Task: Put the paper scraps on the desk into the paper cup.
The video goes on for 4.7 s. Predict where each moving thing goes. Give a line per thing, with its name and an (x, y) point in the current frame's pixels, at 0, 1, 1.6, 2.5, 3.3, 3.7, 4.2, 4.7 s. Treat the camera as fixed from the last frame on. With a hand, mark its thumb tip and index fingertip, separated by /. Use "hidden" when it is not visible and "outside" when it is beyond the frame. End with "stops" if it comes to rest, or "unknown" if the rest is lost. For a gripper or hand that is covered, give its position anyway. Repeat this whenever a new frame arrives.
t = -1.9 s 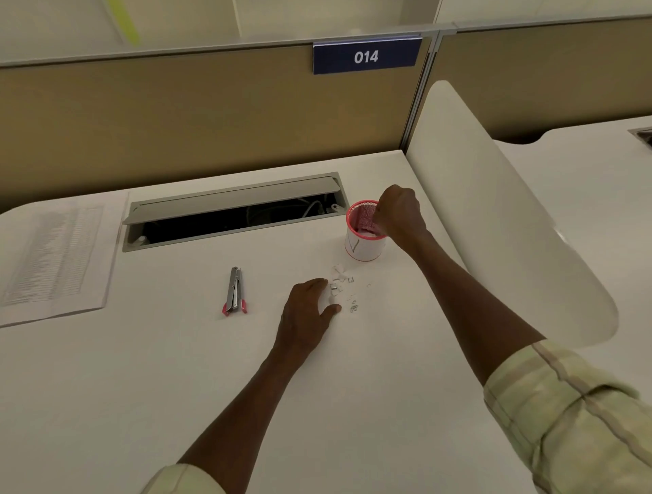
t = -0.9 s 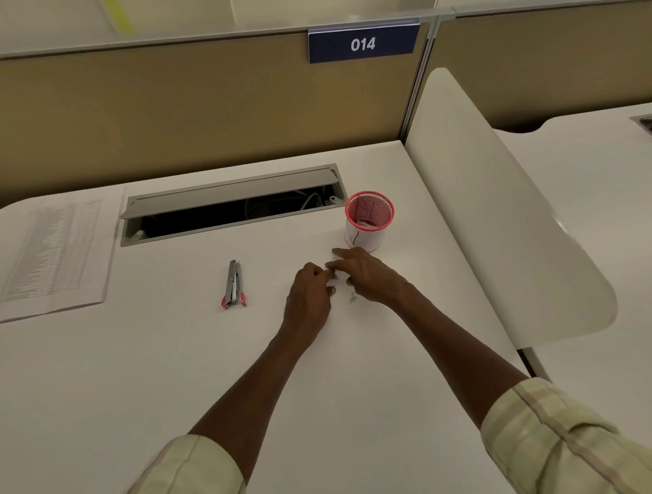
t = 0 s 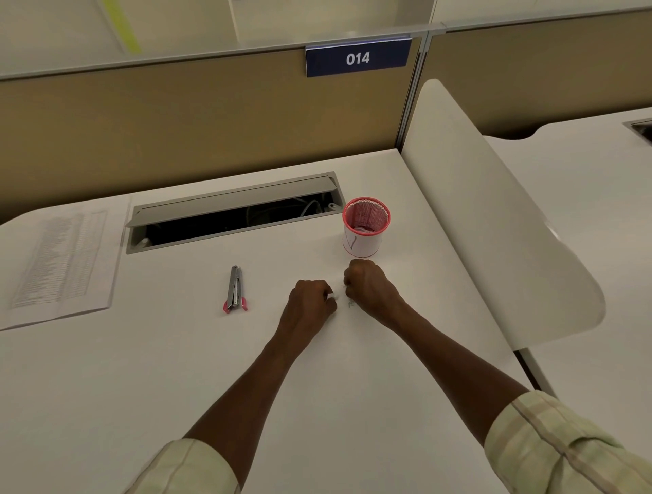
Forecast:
white paper scrap: (332, 296) (356, 213) hidden hidden hidden hidden hidden hidden
left hand: (334, 297)/(329, 298) (362, 215)/(353, 211) (314, 267)/(321, 259) (313, 304)/(327, 283) (324, 303)/(332, 303) (329, 314)/(335, 300) (332, 306)/(328, 311) (328, 297)/(331, 301)
right hand: (355, 287)/(356, 289) (358, 297)/(356, 301) (349, 291)/(348, 289) (372, 204)/(371, 208) (355, 298)/(346, 296) (356, 303)/(342, 296) (359, 304)/(356, 311) (353, 308)/(350, 306)

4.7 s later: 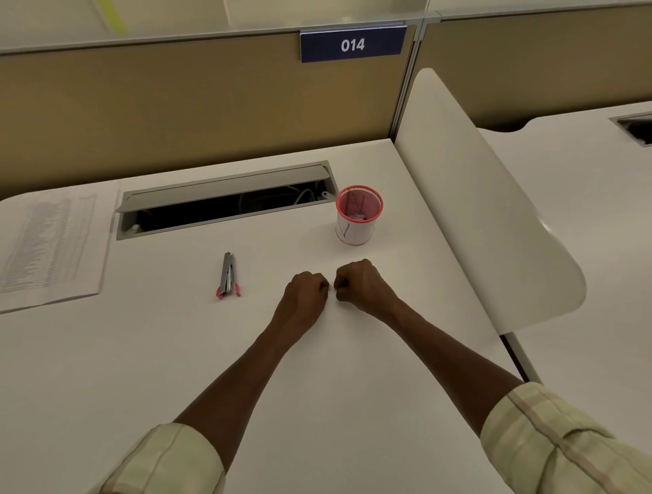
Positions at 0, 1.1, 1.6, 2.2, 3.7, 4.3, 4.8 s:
left hand: (320, 284)/(323, 288) (343, 204)/(341, 199) (342, 198)/(347, 194) (284, 290)/(290, 276) (289, 298)/(285, 280) stops
right hand: (345, 294)/(342, 292) (364, 193)/(366, 194) (384, 209)/(375, 208) (334, 294)/(323, 293) (335, 293)/(333, 292) (367, 195)/(365, 197) (357, 202)/(351, 204)

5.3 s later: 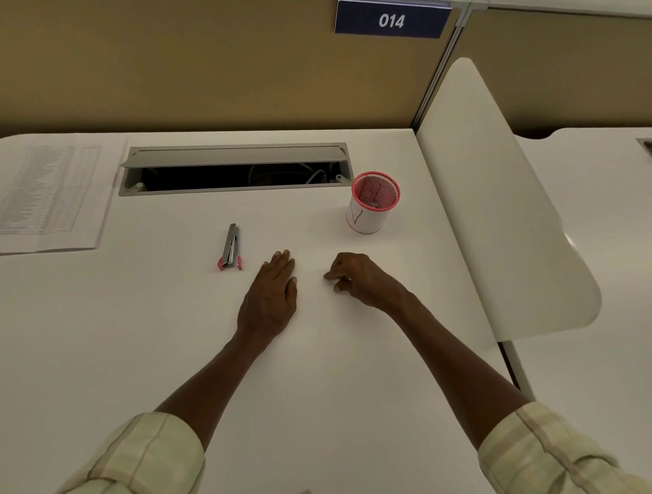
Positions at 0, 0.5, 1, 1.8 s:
right hand: (339, 287)/(328, 275) (340, 281)/(337, 287) (354, 270)/(342, 272) (375, 192)/(377, 187)

